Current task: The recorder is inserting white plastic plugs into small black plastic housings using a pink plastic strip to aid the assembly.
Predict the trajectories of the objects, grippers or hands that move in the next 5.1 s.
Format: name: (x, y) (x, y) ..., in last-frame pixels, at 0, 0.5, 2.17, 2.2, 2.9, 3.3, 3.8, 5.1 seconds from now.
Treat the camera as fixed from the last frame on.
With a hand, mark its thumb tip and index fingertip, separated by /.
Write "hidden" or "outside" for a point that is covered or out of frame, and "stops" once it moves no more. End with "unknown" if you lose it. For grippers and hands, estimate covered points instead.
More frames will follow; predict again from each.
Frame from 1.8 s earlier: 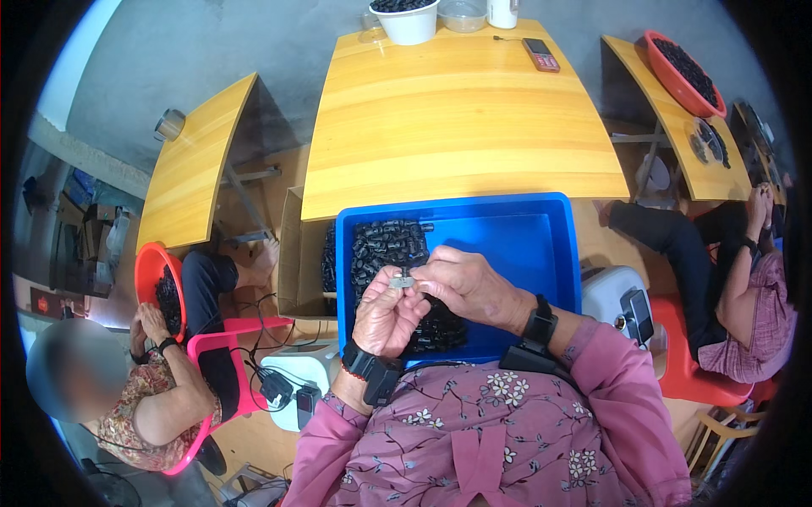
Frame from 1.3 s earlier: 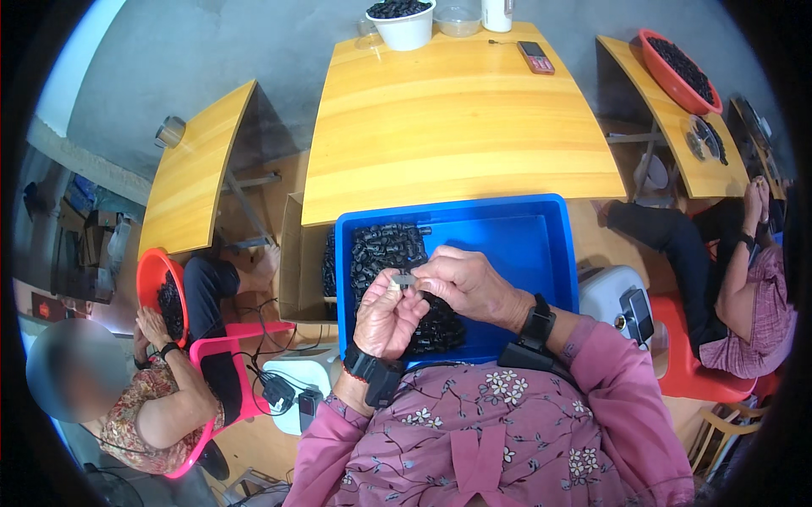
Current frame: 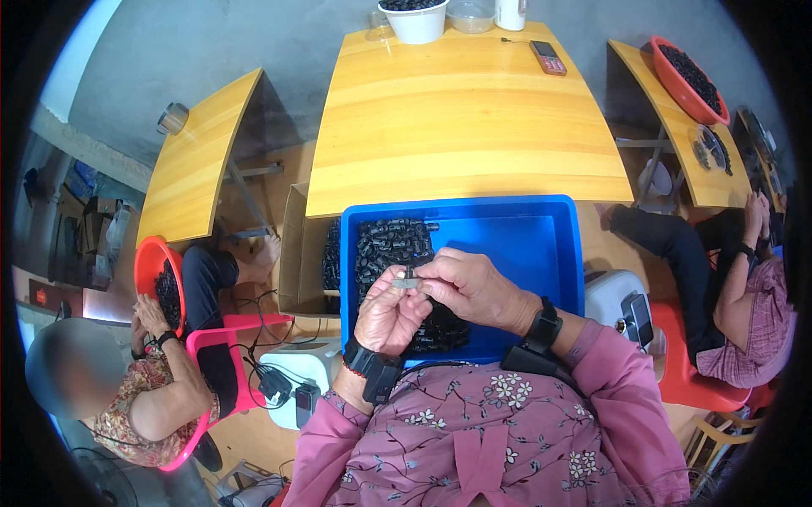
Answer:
pink-handled flat blade tool: (415, 283) (415, 275) (451, 264) (450, 266) (439, 267) (443, 262) (441, 258) (416, 282)
small black plastic housing: hidden hidden (431, 267) (430, 268) (426, 275) (422, 274) (420, 277) (409, 273)
right hand: (430, 286)/(424, 277) (431, 282)/(423, 273) (447, 279)/(450, 267) (445, 281)/(449, 268) (434, 281)/(436, 276) (435, 276)/(435, 279) (434, 274)/(430, 272) (431, 287)/(425, 276)

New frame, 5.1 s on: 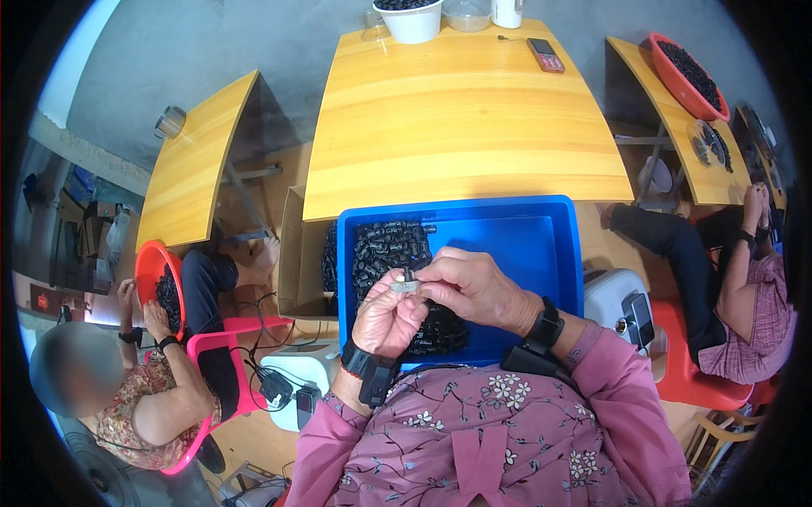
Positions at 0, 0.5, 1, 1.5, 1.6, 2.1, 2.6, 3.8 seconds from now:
pink-handled flat blade tool: (414, 285) (412, 282) (414, 276) (420, 267) (423, 270) (413, 282) stops
right hand: (429, 290)/(423, 279) (426, 288)/(422, 281) (427, 287)/(421, 281) (430, 273)/(426, 266) (423, 279)/(421, 268) (427, 286)/(424, 276) (427, 287)/(423, 281) (425, 281)/(423, 272)

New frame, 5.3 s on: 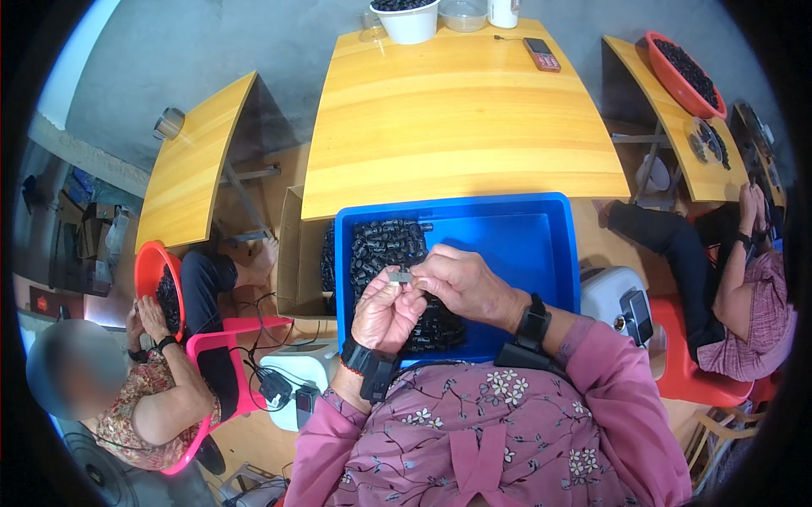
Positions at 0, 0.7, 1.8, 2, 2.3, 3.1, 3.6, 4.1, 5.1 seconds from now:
pink-handled flat blade tool: (409, 278) (432, 260) hidden hidden hidden (449, 273) (446, 264) (435, 271) (415, 284)
left hand: (392, 279)/(397, 273) (395, 279)/(404, 273) (276, 267)/(269, 262) (282, 263)/(276, 252) (345, 264)/(347, 254) (398, 273)/(405, 269) (415, 283)/(414, 275) (411, 285)/(412, 283) (402, 287)/(409, 274)
right hand: (423, 284)/(416, 277) (422, 275)/(420, 259) (445, 291)/(442, 283) (447, 292)/(446, 285) (451, 287)/(450, 280) (445, 287)/(446, 277) (436, 276)/(432, 266) (435, 281)/(429, 275) (431, 289)/(422, 275)

